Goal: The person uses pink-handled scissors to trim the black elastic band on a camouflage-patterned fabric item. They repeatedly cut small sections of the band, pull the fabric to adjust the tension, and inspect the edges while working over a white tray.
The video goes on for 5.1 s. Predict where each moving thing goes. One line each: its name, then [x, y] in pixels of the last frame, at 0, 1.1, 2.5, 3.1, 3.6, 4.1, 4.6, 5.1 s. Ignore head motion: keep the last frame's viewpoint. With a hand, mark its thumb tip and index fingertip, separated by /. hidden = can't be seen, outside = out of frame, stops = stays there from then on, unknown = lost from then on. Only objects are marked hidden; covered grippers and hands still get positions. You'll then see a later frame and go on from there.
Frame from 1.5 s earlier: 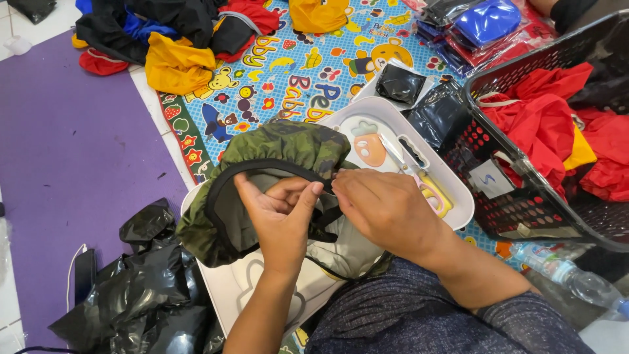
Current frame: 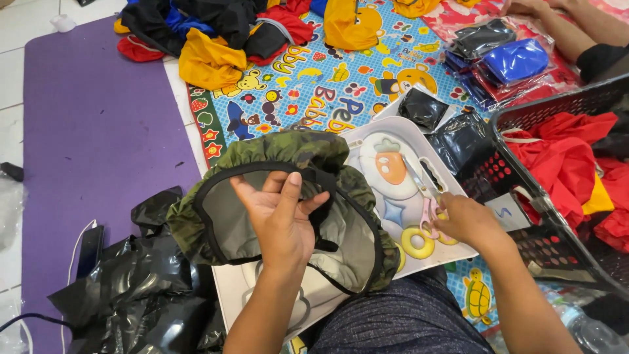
pink-handled scissors: [428, 200] [415, 228] [375, 231] [378, 227] [382, 216] [382, 212] [384, 208] [388, 219]
left hand: [290, 178]/[237, 166] [284, 174]/[234, 163] [292, 177]/[241, 153] [294, 177]/[243, 158] [293, 176]/[242, 162] [297, 177]/[242, 160] stops
right hand: [435, 221]/[446, 212] [446, 289]/[422, 246] [395, 266]/[385, 252] [394, 264]/[389, 250] [401, 254]/[400, 229] [399, 249]/[399, 224] [393, 240]/[400, 224] [394, 250]/[402, 231]

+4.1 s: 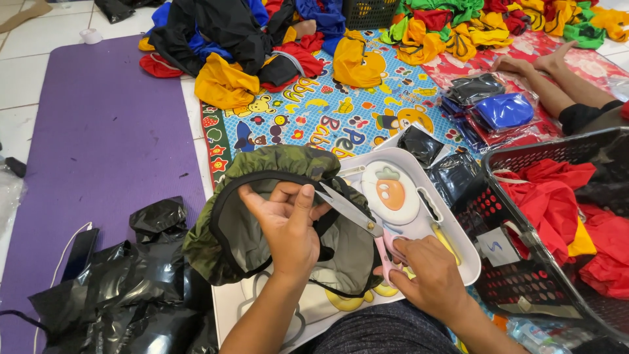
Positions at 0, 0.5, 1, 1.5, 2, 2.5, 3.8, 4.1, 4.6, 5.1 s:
camouflage fabric cover with black elastic trim: [283, 216] [284, 217] [283, 222] [294, 222] [298, 226] [297, 228] [296, 228] [297, 224] [295, 223] [303, 223]
pink-handled scissors: [378, 232] [380, 229] [383, 239] [387, 196] [375, 153] [361, 154] [376, 162] [397, 160] [430, 218] [429, 222]
left hand: [306, 192]/[254, 174] [309, 192]/[256, 172] [303, 190]/[253, 171] [329, 195]/[289, 190] [325, 195]/[293, 193] [341, 202]/[325, 195] [336, 200]/[314, 176] [323, 194]/[287, 167] [289, 192]/[271, 189] [299, 196]/[310, 188]
right hand: [393, 270]/[393, 245] [387, 261]/[395, 245] [387, 271]/[396, 251] [348, 233]/[380, 213] [352, 198]/[363, 185] [342, 200]/[351, 188] [341, 214]/[360, 191] [380, 208]/[392, 187] [439, 245]/[448, 236] [434, 251]/[442, 242]

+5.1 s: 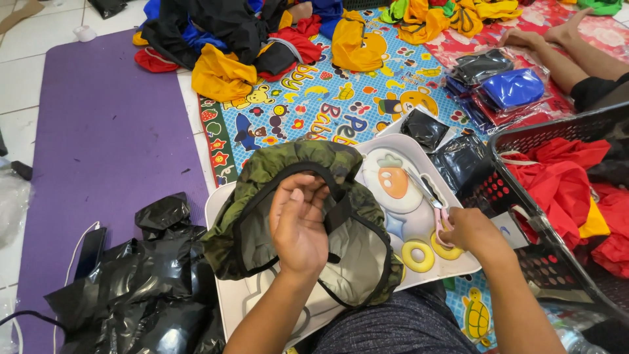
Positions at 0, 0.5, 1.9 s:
camouflage fabric cover with black elastic trim: [303, 218] [324, 216] [330, 203]
pink-handled scissors: [438, 207] [451, 199] [451, 199]
left hand: [297, 191]/[309, 181] [307, 194]/[326, 222] [294, 187]/[315, 188]
right hand: [444, 237]/[453, 227] [365, 219]/[386, 183] [348, 199]/[348, 182]

